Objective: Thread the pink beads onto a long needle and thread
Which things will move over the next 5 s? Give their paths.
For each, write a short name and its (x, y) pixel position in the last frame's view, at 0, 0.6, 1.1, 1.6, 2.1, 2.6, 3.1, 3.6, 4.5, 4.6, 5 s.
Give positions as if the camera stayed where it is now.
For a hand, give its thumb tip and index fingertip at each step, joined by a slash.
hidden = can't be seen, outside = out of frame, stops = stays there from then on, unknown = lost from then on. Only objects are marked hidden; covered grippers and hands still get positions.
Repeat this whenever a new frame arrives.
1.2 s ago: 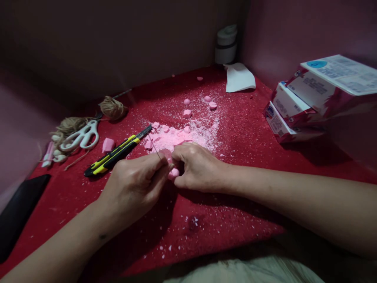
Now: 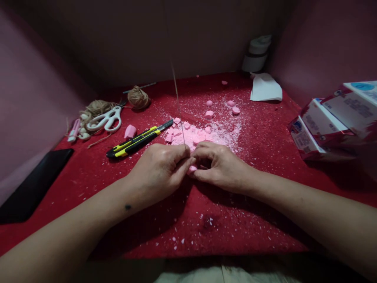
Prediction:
long thin needle: (179, 110) (170, 118) (175, 108) (170, 117) (116, 89) (81, 109) (90, 107) (91, 106) (82, 79) (87, 79) (97, 84)
round pink bead: (193, 169) (194, 171) (193, 171) (193, 170) (193, 171) (202, 149) (205, 147) (203, 149) (194, 169) stops
left hand: (192, 161)/(186, 171) (190, 165)/(183, 177) (189, 164)/(183, 173) (189, 162)/(185, 172) (190, 159)/(183, 176) (158, 126)/(154, 142) (164, 128)/(160, 144) (167, 129)/(163, 145) (184, 155)/(175, 173) (186, 155)/(178, 174) (187, 158)/(181, 173)
right hand: (193, 169)/(195, 172) (193, 172)/(195, 172) (192, 172)/(194, 172) (193, 172)/(194, 172) (193, 172)/(195, 173) (207, 147)/(198, 139) (210, 143)/(201, 139) (209, 148)/(202, 142) (195, 169)/(194, 164) (195, 169)/(195, 167) (196, 170)/(198, 170)

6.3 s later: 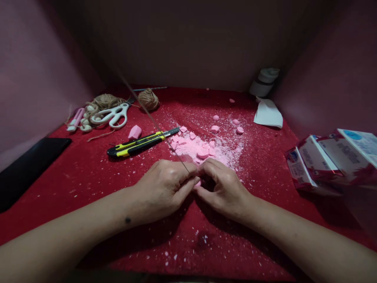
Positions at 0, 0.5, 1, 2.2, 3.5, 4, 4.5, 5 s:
long thin needle: (147, 113) (142, 113) (160, 127) (158, 130) (201, 100) (216, 102) (187, 140) (216, 124)
left hand: (197, 179)/(191, 191) (196, 176)/(187, 190) (196, 178)/(188, 191) (196, 174)/(195, 183) (195, 176)/(189, 188) (198, 181)/(191, 194) (199, 179)/(194, 190) (199, 178)/(199, 183)

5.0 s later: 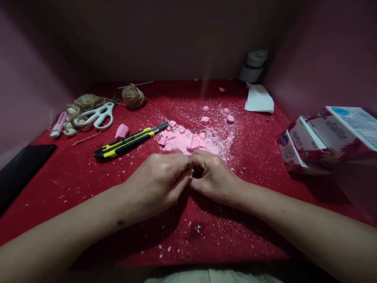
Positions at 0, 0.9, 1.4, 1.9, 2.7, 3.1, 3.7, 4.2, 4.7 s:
long thin needle: (200, 114) (199, 91) (221, 124) (200, 99) (181, 133) (178, 141) (176, 120) (174, 100) (168, 152)

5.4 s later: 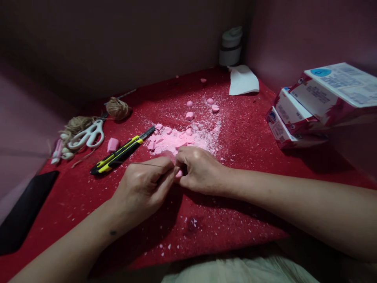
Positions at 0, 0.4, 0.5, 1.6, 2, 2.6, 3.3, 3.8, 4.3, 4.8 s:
long thin needle: (133, 163) (119, 125) (144, 147) (146, 157) (151, 153) (150, 151) (118, 122) (145, 161) (142, 144) (122, 134)

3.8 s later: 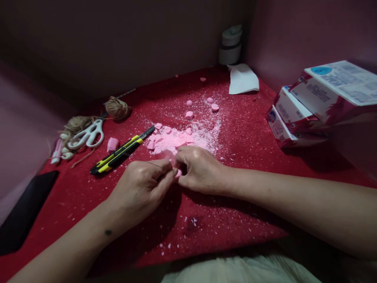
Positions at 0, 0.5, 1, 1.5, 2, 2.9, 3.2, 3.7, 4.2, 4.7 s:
long thin needle: (144, 160) (142, 143) (121, 134) (148, 149) (145, 150) (146, 160) (121, 125) (146, 159) (87, 154) (75, 114)
left hand: (176, 169)/(174, 182) (175, 166)/(174, 176) (177, 168)/(175, 181) (174, 167)/(174, 176) (176, 170)/(174, 182) (176, 170)/(174, 183) (174, 168)/(172, 178) (176, 172)/(174, 184) (168, 168)/(167, 186) (166, 163)/(161, 181)

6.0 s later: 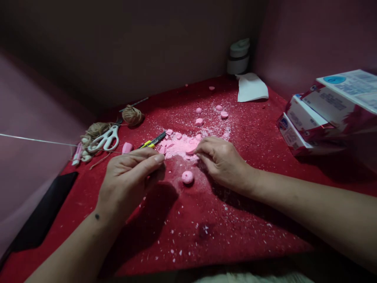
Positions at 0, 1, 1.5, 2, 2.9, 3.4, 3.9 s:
long thin needle: (74, 145) (90, 149) (91, 153) (147, 134) (96, 125) (145, 151) (141, 121)
left hand: (167, 159)/(165, 174) (181, 173)/(172, 191) (182, 178)/(175, 195) (186, 176)/(183, 190) (180, 168)/(179, 174) (180, 168)/(181, 174) (177, 171)/(176, 180)
right hand: (198, 155)/(195, 161) (188, 178)/(191, 176) (189, 178)/(194, 179) stops

